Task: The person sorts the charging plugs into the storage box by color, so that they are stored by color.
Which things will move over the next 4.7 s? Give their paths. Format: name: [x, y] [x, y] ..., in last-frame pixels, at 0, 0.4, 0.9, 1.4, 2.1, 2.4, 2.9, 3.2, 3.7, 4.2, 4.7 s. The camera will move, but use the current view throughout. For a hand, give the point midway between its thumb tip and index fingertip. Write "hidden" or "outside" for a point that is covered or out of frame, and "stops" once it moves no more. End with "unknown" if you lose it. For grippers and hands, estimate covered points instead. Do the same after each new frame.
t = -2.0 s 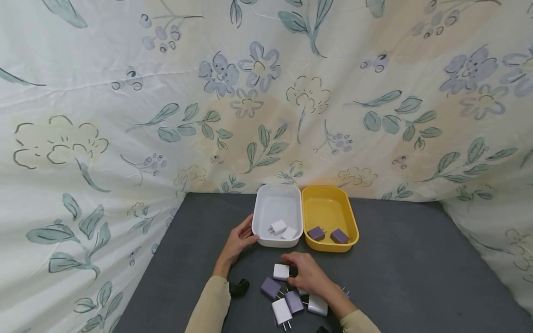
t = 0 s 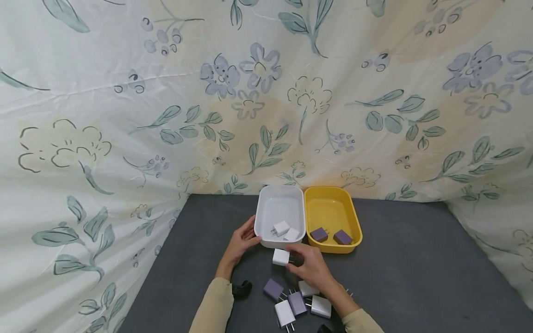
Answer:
white charging plug: [281, 257] [281, 249] [277, 239] [275, 233] [269, 230] stops
right hand: [287, 259] [286, 250] [283, 242] [281, 234] [276, 231] [277, 233] [283, 238] [284, 242] [278, 252] [270, 264] [268, 282]

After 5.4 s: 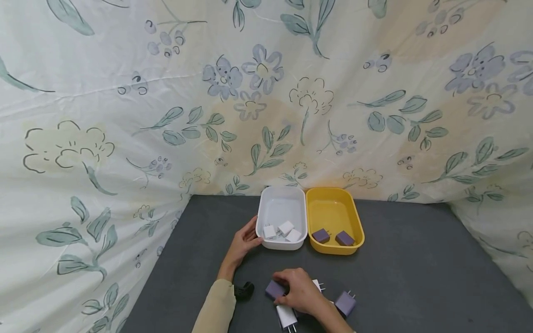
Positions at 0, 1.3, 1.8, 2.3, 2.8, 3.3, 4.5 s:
purple charging plug: [275, 290] [286, 266] [297, 256] [306, 248] [320, 239] [331, 233] [330, 241]
right hand: [275, 292] [288, 268] [299, 257] [310, 249] [323, 240] [335, 234] [336, 233]

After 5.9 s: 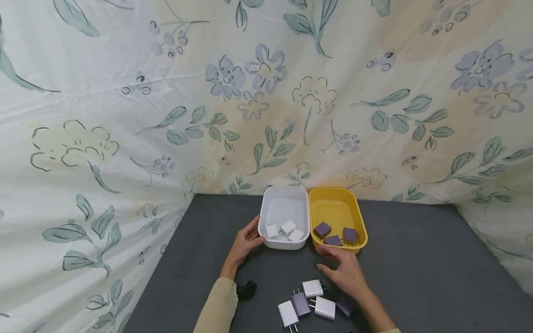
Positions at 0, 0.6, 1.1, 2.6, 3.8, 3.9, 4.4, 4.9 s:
white charging plug: [312, 289] [312, 289] [311, 285] [305, 274] [302, 233] [303, 230] [308, 217] [306, 212]
right hand: [319, 260] [313, 281] [315, 282] [313, 273] [311, 235] [312, 231] [317, 218] [314, 212]

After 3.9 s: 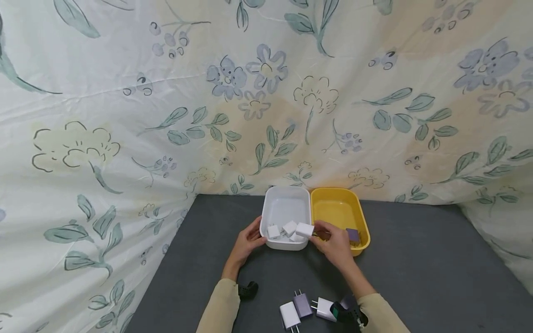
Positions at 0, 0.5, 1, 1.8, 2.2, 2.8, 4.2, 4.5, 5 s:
white charging plug: [305, 230] [309, 217] [308, 212] [300, 206] [295, 213] stops
right hand: [314, 231] [319, 218] [316, 212] [307, 206] [309, 206] [309, 209] [304, 243] [303, 254] [302, 264]

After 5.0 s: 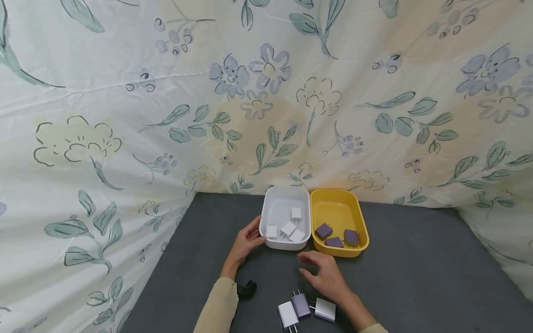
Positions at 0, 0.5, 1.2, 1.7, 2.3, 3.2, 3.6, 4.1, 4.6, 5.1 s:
purple charging plug: [301, 305] [301, 305] [301, 305] [300, 305] [301, 305] [299, 297] [301, 288] [303, 279] [303, 267] [311, 250]
right hand: [301, 265] [300, 272] [299, 287] [298, 298] [300, 304] [299, 294] [303, 285] [305, 278] [305, 266] [316, 249]

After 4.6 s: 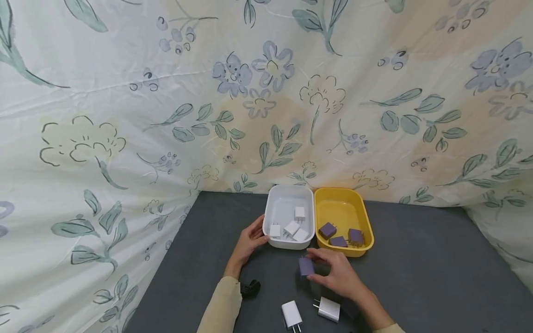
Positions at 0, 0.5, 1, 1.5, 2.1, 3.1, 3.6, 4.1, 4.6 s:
purple charging plug: [306, 266] [315, 249] [325, 236] [331, 225] [342, 217] [340, 222] [348, 217] stops
right hand: [309, 265] [319, 249] [329, 237] [336, 225] [347, 214] [349, 209] [347, 210] [337, 218] [328, 233]

